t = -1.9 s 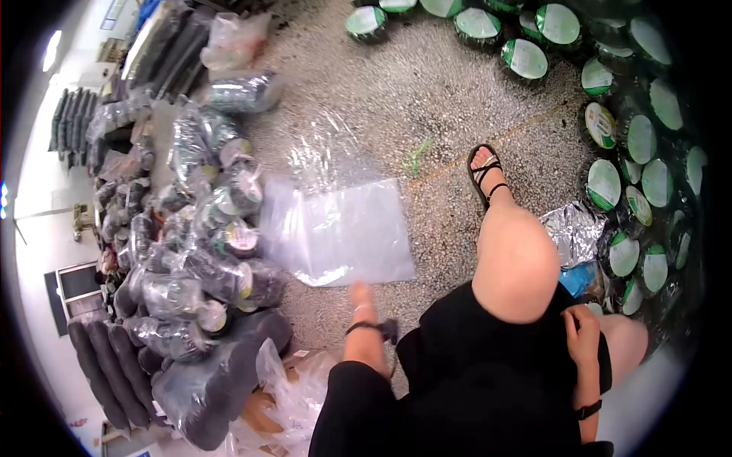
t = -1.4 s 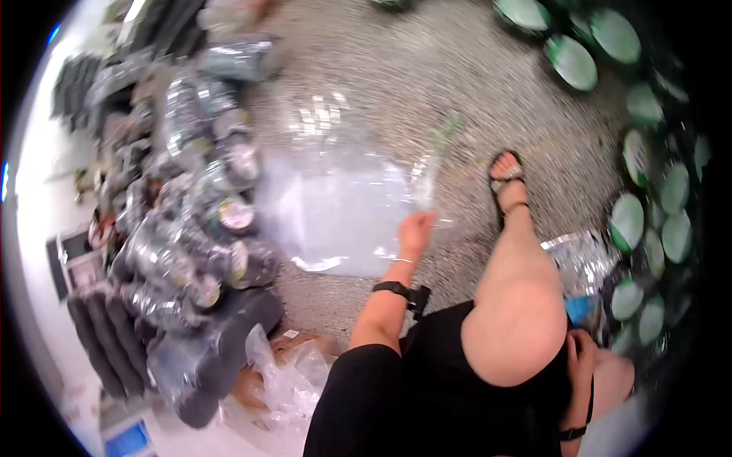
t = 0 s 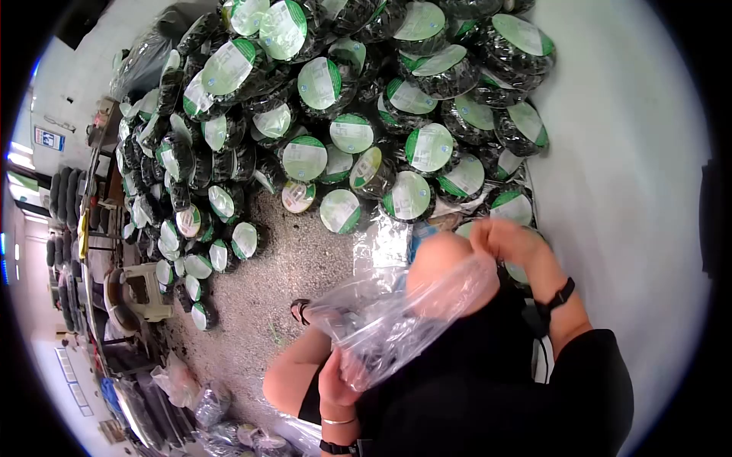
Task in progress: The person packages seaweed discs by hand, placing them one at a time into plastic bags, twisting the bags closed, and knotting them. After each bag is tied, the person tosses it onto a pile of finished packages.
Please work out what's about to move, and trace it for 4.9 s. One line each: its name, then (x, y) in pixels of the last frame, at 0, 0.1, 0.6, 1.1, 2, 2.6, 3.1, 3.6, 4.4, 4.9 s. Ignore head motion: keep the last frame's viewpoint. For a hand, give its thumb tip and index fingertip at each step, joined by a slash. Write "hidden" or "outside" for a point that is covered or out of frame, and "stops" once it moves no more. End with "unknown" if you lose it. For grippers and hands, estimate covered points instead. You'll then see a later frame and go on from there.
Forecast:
clear plastic bag: (400, 320) (397, 321) (370, 301) (379, 316) (363, 321) (363, 307) (352, 345) (338, 315) (327, 311) (336, 318)
wrapped seaweed disc: (461, 179) (456, 174) (485, 149) (363, 290) (278, 281) (306, 280) (304, 309) hidden hidden hidden
wrapped seaweed disc: (407, 195) (407, 195) (407, 195) (407, 195) (407, 195) (382, 179) (340, 370) (360, 289) (298, 291) hidden
wrapped seaweed disc: (371, 171) (371, 171) (371, 171) (371, 171) (371, 171) (371, 171) (371, 171) (371, 171) (386, 361) (317, 288)
left hand: (331, 347)/(351, 345) (322, 335)/(335, 351) (295, 330)/(311, 324) (420, 382)/(429, 373) (283, 326)/(292, 327) (285, 321)/(296, 308) (281, 353)/(292, 338) (279, 341)/(298, 326) (260, 332)/(275, 314) (251, 342)/(275, 328)
right hand: (478, 236)/(483, 237) (465, 161)/(467, 158) (511, 161)/(505, 151) (373, 297)/(368, 296) (348, 270)/(344, 274) (379, 199)/(398, 178) (335, 343)/(326, 340) (358, 308)/(358, 293) (351, 319)/(336, 312) (323, 336)/(317, 324)

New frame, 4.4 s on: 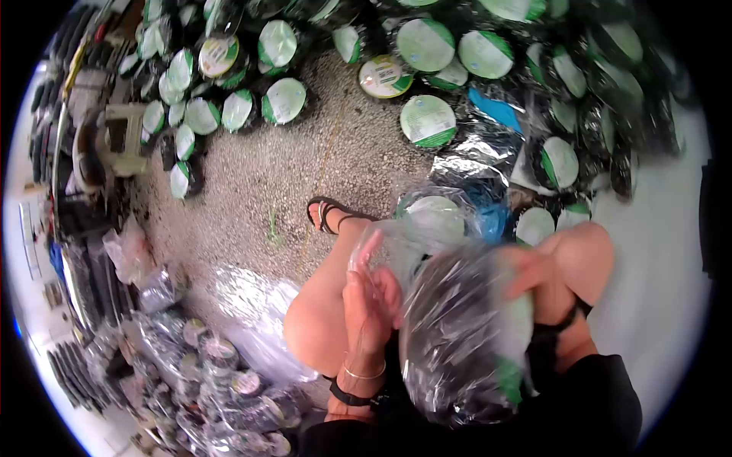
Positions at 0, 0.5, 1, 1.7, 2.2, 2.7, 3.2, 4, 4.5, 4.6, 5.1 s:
clear plastic bag: (414, 246) (425, 258) (399, 212) (507, 308) (511, 242) (518, 329) (440, 347) outside outside outside (520, 433)
wrapped seaweed disc: (463, 331) (425, 214) (422, 209) hidden hidden hidden hidden hidden hidden hidden hidden
wrapped seaweed disc: (428, 121) (428, 121) (432, 112) (452, 255) (507, 256) (520, 320) hidden hidden hidden hidden hidden
wrapped seaweed disc: hidden hidden hidden (619, 302) (589, 268) (655, 272) (436, 332) outside outside outside outside
left hand: (359, 274)/(382, 243) (344, 292)/(381, 268) (321, 266)/(360, 252) (483, 360)/(485, 330) (505, 291)/(478, 224) (442, 397)/(429, 323) (387, 423)/(407, 380) outside unknown
right hand: (512, 294)/(479, 270) (489, 313)/(452, 280) (443, 115)/(448, 118) (478, 254)/(489, 244) (586, 264)/(590, 270) (639, 296)/(639, 281) (456, 353)/(434, 348) (611, 393)/(624, 388) outside/(552, 452) outside outside

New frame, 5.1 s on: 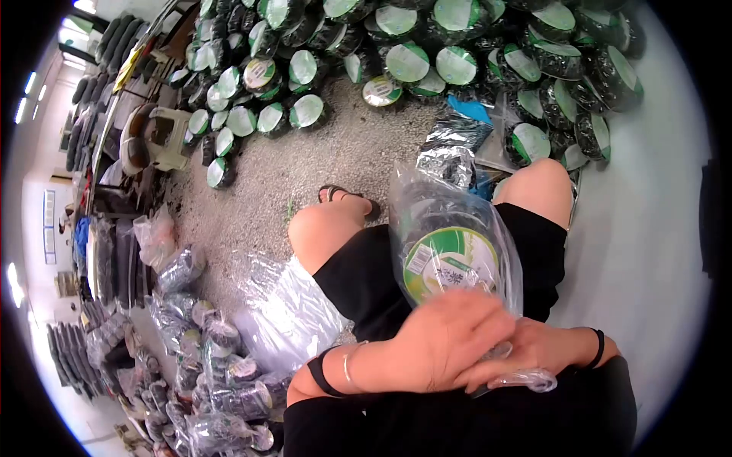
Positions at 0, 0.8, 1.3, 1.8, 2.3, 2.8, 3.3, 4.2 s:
clear plastic bag: (455, 251) (463, 247) (460, 235) (446, 244) (433, 232) (435, 200) (158, 299) hidden
clear plastic bag: (292, 314) (292, 314) (292, 314) (292, 314) (292, 314) (292, 314) (292, 314) (263, 297)
wrapped seaweed disc: (452, 266) (464, 236) (465, 238) (444, 250) (425, 237) (427, 201) hidden hidden
left hand: (503, 364)/(510, 336) (435, 284)/(445, 280) (446, 312)/(437, 308) (474, 347)/(468, 344) (451, 289)/(458, 283) (467, 233)/(474, 223) (164, 391)/(150, 390) (326, 268)/(328, 273)
right hand: (491, 388)/(468, 381) (512, 285)/(538, 283) (523, 274)/(523, 286) (499, 327)/(500, 322) (498, 285)/(512, 282) (504, 249)/(507, 248) (424, 251)/(430, 256) (435, 206)/(437, 201)

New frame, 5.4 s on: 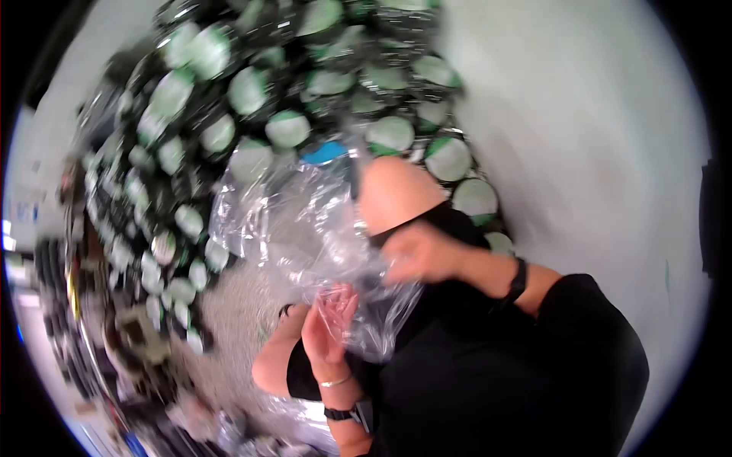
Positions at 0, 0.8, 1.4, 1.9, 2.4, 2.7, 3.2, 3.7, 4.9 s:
clear plastic bag: (320, 246) (359, 236) (317, 266) (348, 243) (326, 278) (295, 247) (311, 281) (334, 267) (334, 265)
wrapped seaweed disc: (475, 202) (463, 189) (307, 244) (312, 229) (270, 230) (296, 195) (275, 219) hidden hidden
wrapped seaweed disc: hidden (405, 189) (405, 189) (405, 189) (405, 189) (410, 192) (417, 122) (328, 268) (352, 242)
wrapped seaweed disc: (499, 244) hidden hidden hidden hidden hidden hidden hidden (503, 156)
left hand: (315, 302)/(325, 289) (289, 253)/(302, 257) (336, 325)/(343, 315) (363, 313)/(356, 291) (268, 289)/(272, 288) (239, 272)/(250, 254) (237, 285)/(251, 273) (318, 299)/(335, 313) (264, 275)/(276, 239)
right hand: (391, 269)/(402, 266) (480, 192)/(498, 190) (316, 255)/(307, 249) (339, 248)/(336, 240) (348, 296)/(340, 294) (414, 173)/(418, 176) (418, 143)/(424, 134) (328, 260)/(336, 247) (519, 166)/(534, 162)

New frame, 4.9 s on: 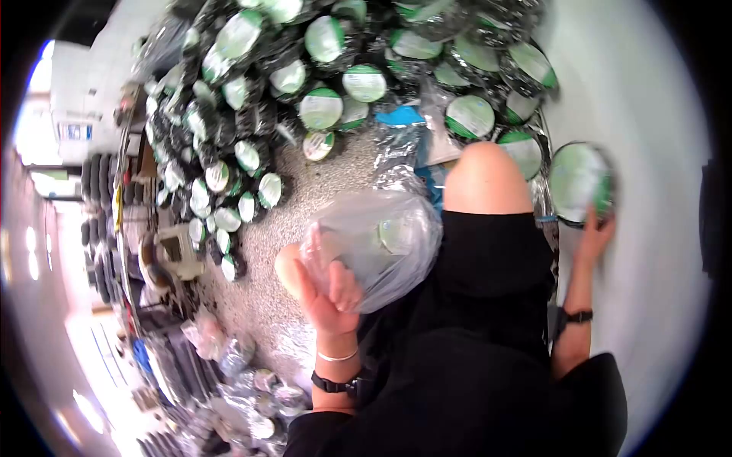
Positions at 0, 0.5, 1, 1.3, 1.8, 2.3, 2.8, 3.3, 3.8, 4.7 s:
clear plastic bag: (375, 249) (378, 253) (329, 210) (329, 214) (349, 242) (343, 228) (324, 233) (337, 305) (349, 291) (287, 326)
wrapped seaweed disc: (580, 183) (408, 227) (358, 189) (364, 192) hidden hidden hidden hidden hidden hidden
wrapped seaweed disc: (469, 118) (469, 118) (469, 118) (456, 116) (375, 243) (374, 207) (327, 240) hidden hidden hidden
wrapped seaweed disc: (520, 154) (520, 154) (520, 154) (520, 154) (520, 154) (516, 151) (516, 139) (398, 237) (415, 218) (355, 282)
left hand: (294, 263)/(315, 227) (380, 310)/(403, 305) (266, 232)/(282, 214) (266, 237)/(278, 221) (314, 285)/(336, 271) (262, 247)/(284, 219) (259, 243)/(286, 220) (310, 325)/(300, 316) (334, 322)/(338, 314) (237, 375)/(245, 381)
right hand: (592, 205)/(607, 205) (422, 234)/(435, 226) (461, 123)/(460, 122) (468, 123)/(474, 125) (386, 232)/(389, 232) (509, 144)/(510, 142) (548, 109)/(548, 101) (383, 297)/(381, 261) (396, 250)/(399, 204) (401, 293)/(391, 273)

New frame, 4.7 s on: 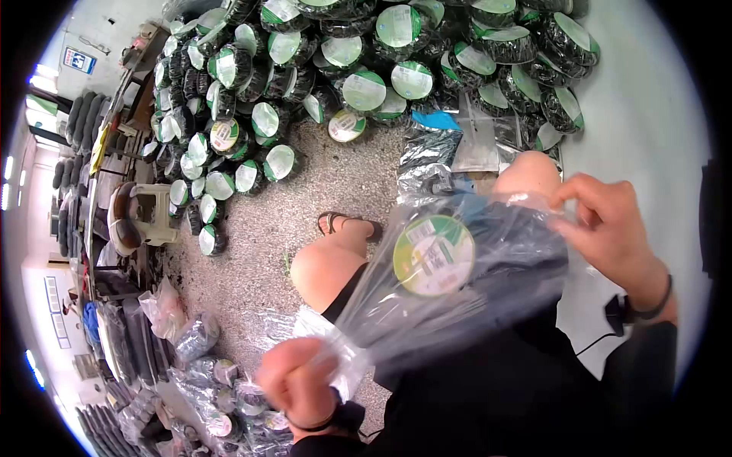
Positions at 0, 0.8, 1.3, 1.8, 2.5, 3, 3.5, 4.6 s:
clear plastic bag: (446, 274) (471, 239) (494, 255) (521, 339) (458, 299) (464, 267) (506, 257) (454, 245)
wrapped seaweed disc: (433, 255) (460, 245) (473, 246) (494, 289) (466, 287) (464, 273) (485, 242) (458, 259)
left hand: (308, 366)/(314, 374) (388, 297)/(375, 304) (324, 276)/(347, 262) outside (529, 407)/(531, 393) (532, 366)/(535, 353) (492, 280)/(502, 272) (494, 319)/(493, 308)
right hand: (565, 233)/(569, 210) (576, 267)/(612, 253) (600, 232)/(619, 267) (630, 309)/(635, 309) (496, 400)/(481, 390) (523, 342)/(511, 344) (556, 267)/(571, 266) (504, 311)/(502, 309)

